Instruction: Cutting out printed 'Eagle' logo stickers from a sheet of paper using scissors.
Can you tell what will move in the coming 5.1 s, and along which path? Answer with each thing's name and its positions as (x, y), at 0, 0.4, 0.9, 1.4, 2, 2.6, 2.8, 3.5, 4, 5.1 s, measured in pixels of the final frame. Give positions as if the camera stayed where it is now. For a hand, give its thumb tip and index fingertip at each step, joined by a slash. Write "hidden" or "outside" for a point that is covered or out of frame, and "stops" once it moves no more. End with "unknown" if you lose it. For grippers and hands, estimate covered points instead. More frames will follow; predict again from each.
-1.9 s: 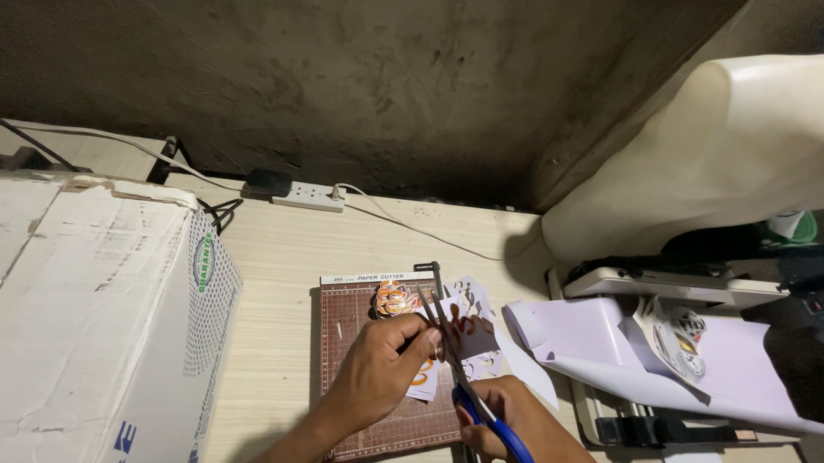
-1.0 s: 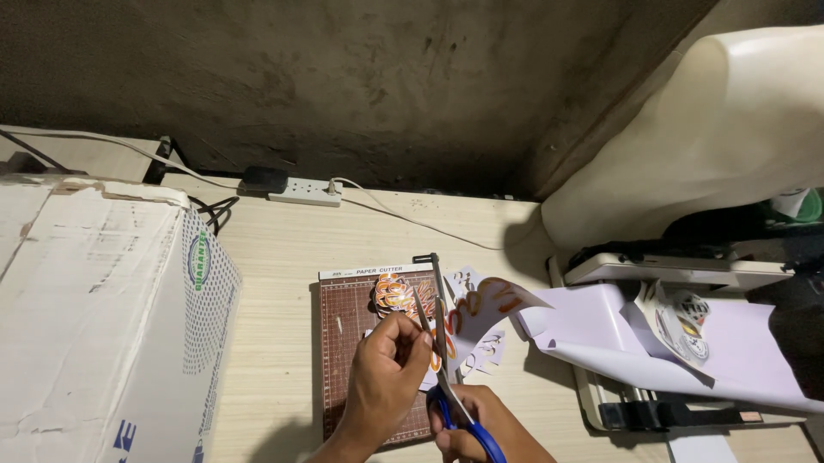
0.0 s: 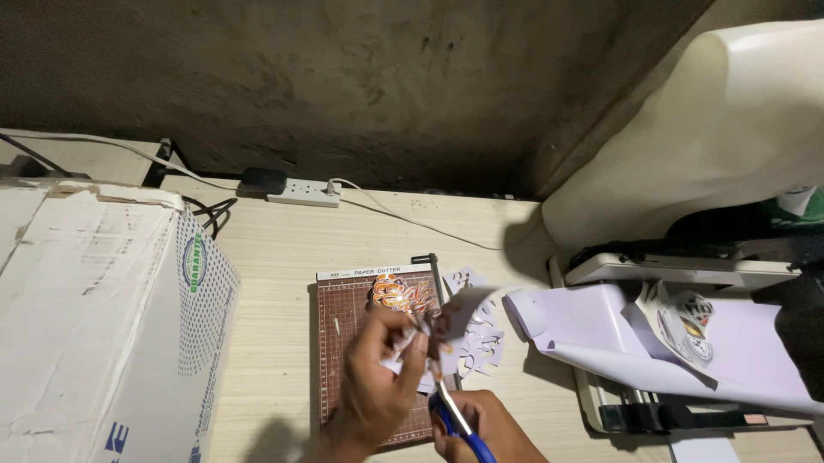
blue-handled scissors: (443, 392) (434, 393) (449, 387) (463, 379) (451, 383) (456, 380) (461, 378) (470, 371) stops
paper printed with orange 'Eagle' logo: (451, 320) (433, 324) (437, 314) (432, 308) (430, 317) (423, 311) (421, 310) (415, 330) (422, 333) (422, 341)
left hand: (423, 338)/(416, 346) (448, 293)/(435, 291) (423, 285)/(409, 292) (404, 293)/(396, 300) (409, 285)/(403, 284) (397, 294)/(397, 291) (393, 299)/(393, 284) (396, 344)/(401, 332) (401, 356)/(413, 349) (394, 367)/(400, 340)
right hand: (446, 445)/(449, 442) (444, 450)/(450, 445) (458, 451)/(462, 442) (465, 439)/(470, 432) (464, 448)/(470, 440) (462, 441)/(469, 437) (464, 441)/(471, 435) (463, 428)/(468, 425) (456, 418)/(464, 419) (450, 415)/(462, 420)

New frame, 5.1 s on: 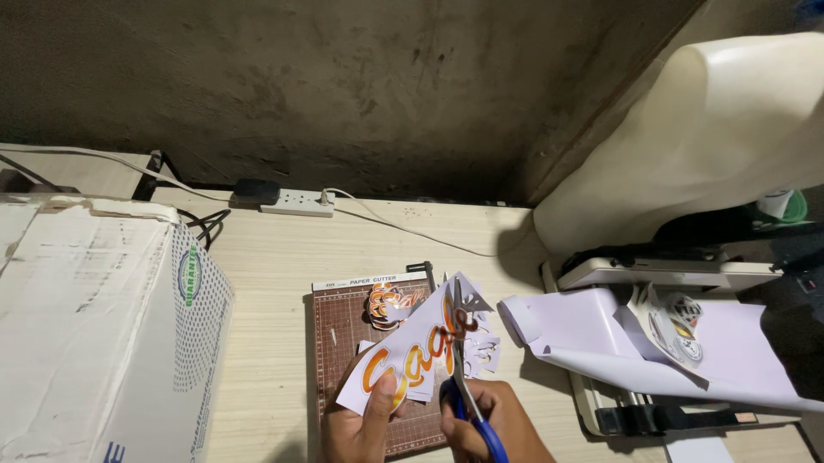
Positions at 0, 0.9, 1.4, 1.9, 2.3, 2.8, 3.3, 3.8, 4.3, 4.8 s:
blue-handled scissors: (460, 376) (472, 367) (474, 365) (484, 369) (454, 366) (455, 372) (459, 377) (462, 386) (468, 391) (471, 392)
paper printed with orange 'Eagle' logo: (415, 350) (413, 358) (408, 360) (386, 343) (385, 323) (390, 317) (404, 297) (433, 294) (450, 294) (460, 300)
left hand: (388, 378)/(393, 350) (382, 380)/(388, 350) (376, 377)/(391, 340) (356, 337)/(373, 330) (376, 333)/(400, 305) (409, 339)/(421, 346) (411, 336)/(414, 335) (410, 330)/(411, 341) (417, 329)/(416, 335) (423, 331)/(410, 344)
right hand: (445, 424)/(457, 428) (464, 417)/(469, 419) (468, 416)/(475, 409) (495, 429)/(508, 421) (442, 421)/(448, 424) (444, 423)/(449, 422) (457, 431)/(461, 427) (476, 447)/(486, 440) (487, 453)/(503, 442) (490, 450)/(510, 448)

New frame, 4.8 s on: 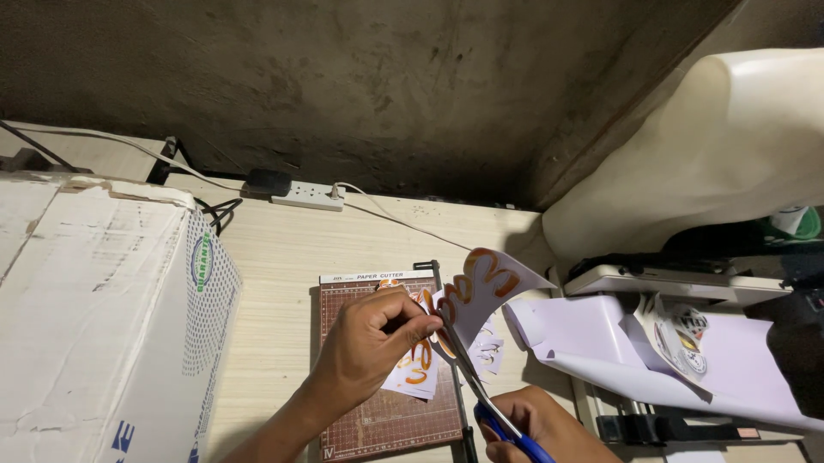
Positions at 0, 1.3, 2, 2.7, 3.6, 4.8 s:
blue-handled scissors: (478, 390) (469, 385) (466, 389) (464, 395) (472, 397) (451, 345)
paper printed with orange 'Eagle' logo: (474, 297) (482, 307) (481, 313) (433, 324) (446, 344) (431, 297)
left hand: (436, 325)/(422, 338) (451, 343)/(444, 354) (445, 343)/(433, 347) (443, 361)/(450, 358) (448, 361)/(458, 349) (422, 297)/(405, 324)
right hand: (494, 448)/(515, 448) (473, 453)/(475, 442) (469, 452)/(468, 442) (455, 451)/(456, 439) (461, 451)/(469, 441) (446, 385)/(449, 382)

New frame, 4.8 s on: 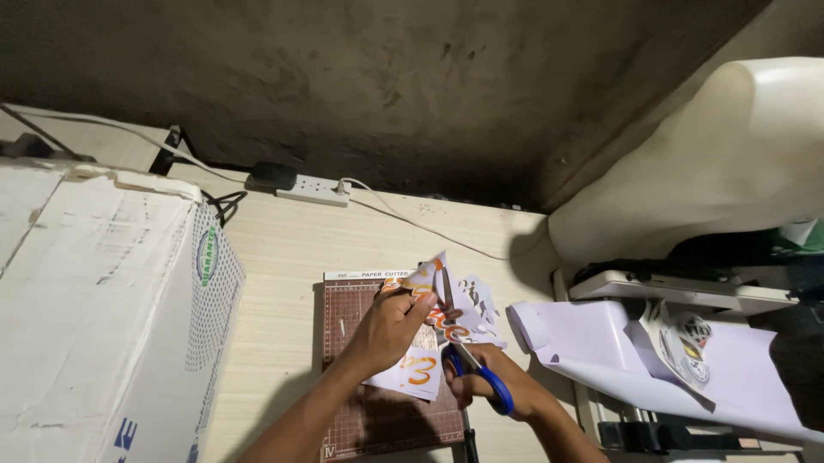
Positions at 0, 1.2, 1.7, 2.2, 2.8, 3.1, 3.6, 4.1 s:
blue-handled scissors: (458, 346) (447, 346) (461, 352) (459, 351) (450, 369) (457, 363) (454, 355) (457, 352)
paper printed with orange 'Eagle' logo: (439, 297) (417, 304) (432, 304) (429, 289) (432, 285) (433, 291) (441, 293) (441, 294)
left hand: (430, 297)/(412, 324) (416, 310)/(417, 341) (422, 308)/(402, 340) (428, 310)/(413, 336) (417, 294)/(414, 301) (421, 303)/(415, 312) (427, 307)/(421, 319) (427, 304)/(424, 316)
right hand: (453, 386)/(456, 382) (434, 382)/(437, 385) (466, 393)/(473, 390) (460, 393)/(468, 394) (445, 408)/(442, 408) (454, 405)/(452, 407) (443, 391)/(449, 392) (454, 388)/(464, 392)

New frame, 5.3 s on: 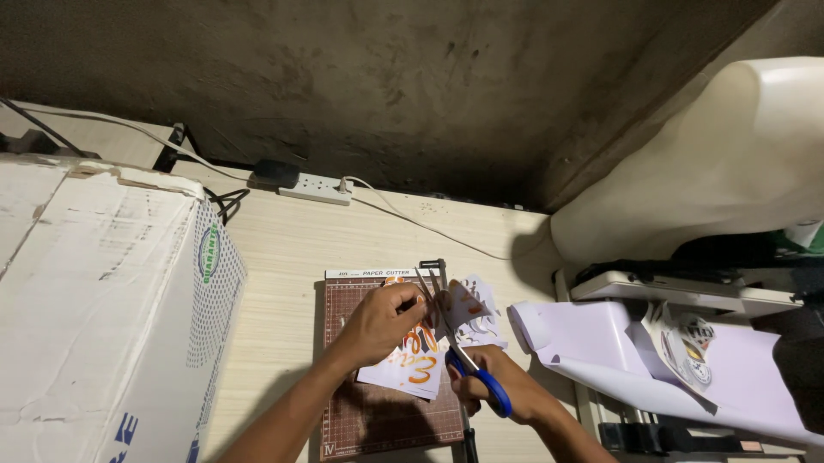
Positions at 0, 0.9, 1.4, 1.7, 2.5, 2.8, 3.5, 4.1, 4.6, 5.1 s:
blue-handled scissors: (456, 347) (459, 350) (457, 364) (449, 369) (451, 370) (450, 373) (445, 373) (450, 371) (452, 366) (455, 351)
paper printed with orange 'Eagle' logo: (449, 310) (457, 310) (454, 326) (440, 329) (441, 320) (441, 320) (437, 324) (443, 318) (442, 313) (434, 302)
left hand: (424, 305)/(418, 317) (436, 315)/(432, 328) (444, 314)/(417, 295) (452, 304)/(442, 301) (426, 286)/(420, 297) (433, 288)/(423, 299) (434, 285)/(423, 300) (426, 281)/(415, 301) (417, 290)/(410, 305) (412, 311)/(405, 326)
right hand: (453, 384)/(464, 386) (457, 388)/(463, 389) (456, 406)/(463, 401) (453, 411)/(459, 407) (455, 415)/(455, 413) (457, 418)/(458, 415) (456, 421)/(455, 417) (459, 415)/(465, 419) (456, 412)/(463, 416) (452, 395)/(458, 400)

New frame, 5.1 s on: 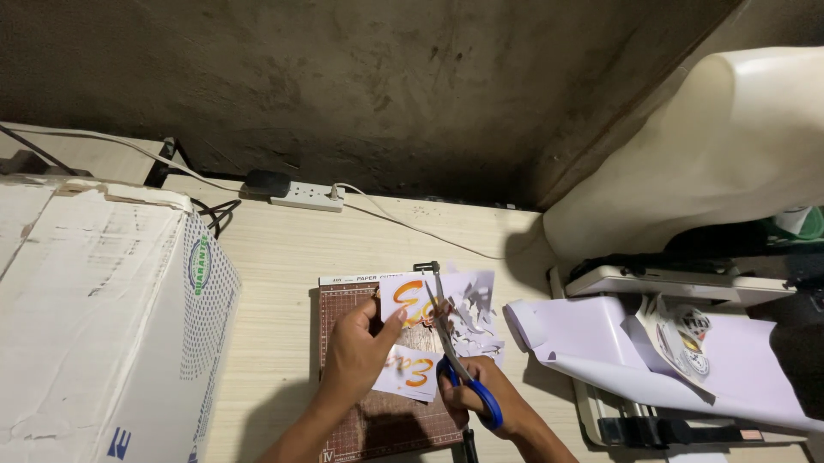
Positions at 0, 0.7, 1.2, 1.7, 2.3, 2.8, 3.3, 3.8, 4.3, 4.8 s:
paper printed with orange 'Eagle' logo: (426, 302) (423, 299) (420, 304) (427, 313) (429, 316) (430, 318) (430, 319) (432, 318) (431, 319) (436, 315)
left hand: (404, 312)/(399, 327) (417, 330)/(415, 342) (412, 327)/(415, 340) (416, 329)/(422, 317) (415, 326)/(422, 322) (415, 323)/(417, 338) (418, 326)/(424, 340) (418, 325)/(417, 344) (423, 330)/(426, 345) (426, 330)/(436, 323)
right hand: (448, 395)/(455, 399) (442, 386)/(445, 390) (438, 400)/(443, 403) (432, 395)/(429, 390) (440, 400)/(439, 396) (455, 404)/(459, 400) (455, 406)/(459, 405) (474, 403)/(475, 398) (463, 406)/(460, 396) (448, 400)/(446, 392)

